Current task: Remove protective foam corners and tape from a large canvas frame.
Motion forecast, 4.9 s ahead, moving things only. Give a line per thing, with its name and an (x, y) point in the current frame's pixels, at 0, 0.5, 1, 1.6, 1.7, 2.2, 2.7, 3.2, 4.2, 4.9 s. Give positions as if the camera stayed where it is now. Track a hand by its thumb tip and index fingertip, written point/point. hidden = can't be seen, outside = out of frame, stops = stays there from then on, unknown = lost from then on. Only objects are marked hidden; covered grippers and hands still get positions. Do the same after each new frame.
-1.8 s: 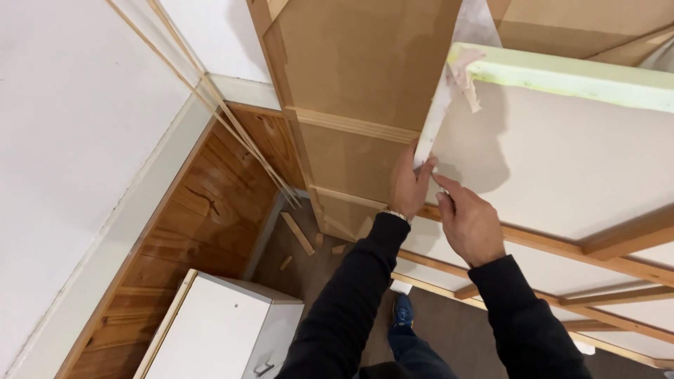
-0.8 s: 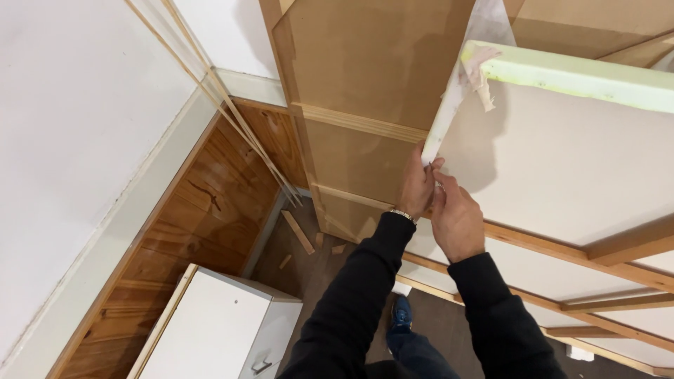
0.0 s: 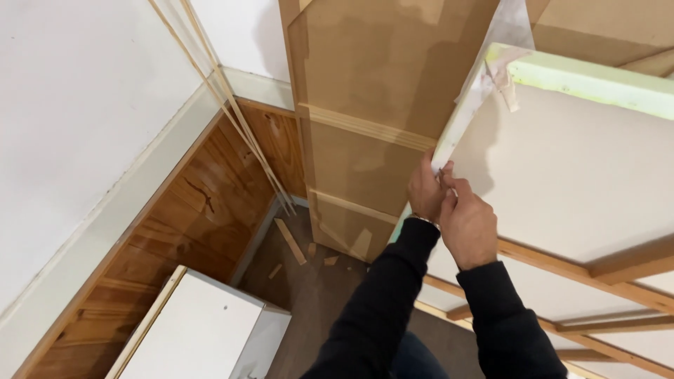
small screwdriver: (448, 184) (444, 175) (456, 186) (466, 179) (462, 170) (463, 171) (448, 164) (440, 168) (446, 192) (437, 184)
left hand: (452, 162)/(440, 148) (456, 152)/(435, 142) (456, 154)/(435, 143) (447, 162)/(436, 143) (446, 164)/(437, 143) (445, 162)/(434, 142) (433, 151)/(423, 139) (428, 155)/(416, 148) (450, 170)/(434, 149) (443, 167)/(434, 149)
right hand: (451, 192)/(448, 182) (446, 190)/(446, 178) (453, 186)/(452, 176) (466, 184)/(460, 172) (470, 182)/(462, 168) (474, 181)/(454, 172) (450, 169)/(441, 158) (441, 170)/(438, 163) (452, 204)/(451, 192) (443, 203)/(445, 185)

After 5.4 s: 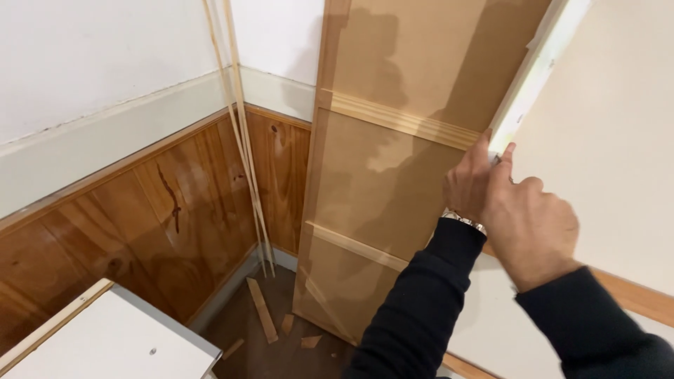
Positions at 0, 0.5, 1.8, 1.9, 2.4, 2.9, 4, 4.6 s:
small screwdriver: (500, 163) (502, 165) (515, 173) (517, 176) (523, 203) (489, 211) (479, 203) (478, 202)
left hand: (511, 148)/(484, 131) (506, 148)/(487, 131) (508, 156)/(490, 136) (509, 157)/(490, 137) (494, 183)/(479, 151) (489, 186)/(468, 159) (485, 186)/(468, 166) (485, 184)/(468, 164)
right hand: (501, 190)/(509, 160) (516, 185)/(523, 179) (496, 171)/(527, 196) (494, 172)/(525, 198) (521, 225)/(522, 201) (493, 229)/(494, 211) (485, 236)/(488, 218) (484, 219)/(488, 213)

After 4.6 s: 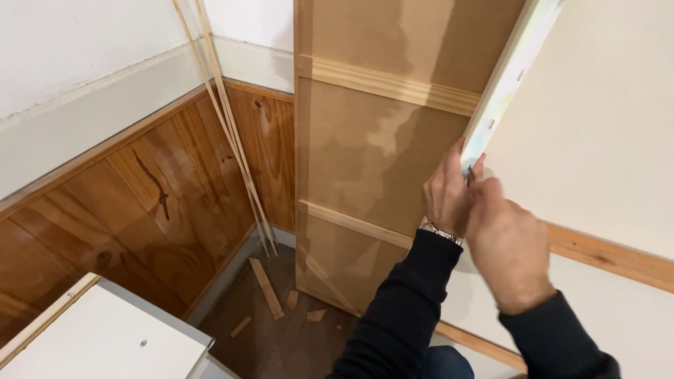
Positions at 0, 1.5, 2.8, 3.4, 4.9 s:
small screwdriver: (474, 179) (495, 181) (476, 220) (469, 217) (471, 217)
left hand: (482, 158)/(463, 137) (478, 170)/(466, 142) (469, 203)/(457, 181) (472, 196)/(457, 183) (477, 194)/(455, 187)
right hand: (481, 199)/(486, 192) (507, 190)/(508, 179) (483, 236)/(481, 219) (481, 240)/(479, 229) (480, 235)/(482, 225)

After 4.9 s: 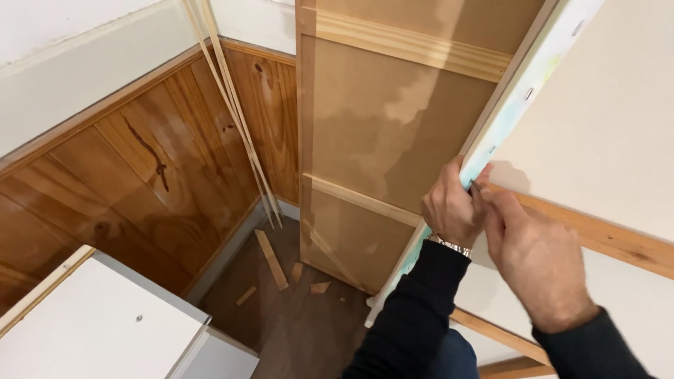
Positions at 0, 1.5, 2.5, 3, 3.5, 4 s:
small screwdriver: (480, 192) (492, 190) (529, 203) (508, 226) (473, 231) (472, 231)
left hand: (488, 166)/(464, 158) (487, 170)/(465, 158) (489, 179)/(462, 154) (465, 210)/(443, 176) (463, 207)/(447, 173) (465, 202)/(452, 174)
right hand: (489, 212)/(493, 200) (514, 212)/(499, 193) (514, 213)/(516, 193) (507, 231)/(504, 218) (478, 246)/(476, 231) (475, 241)/(476, 231)

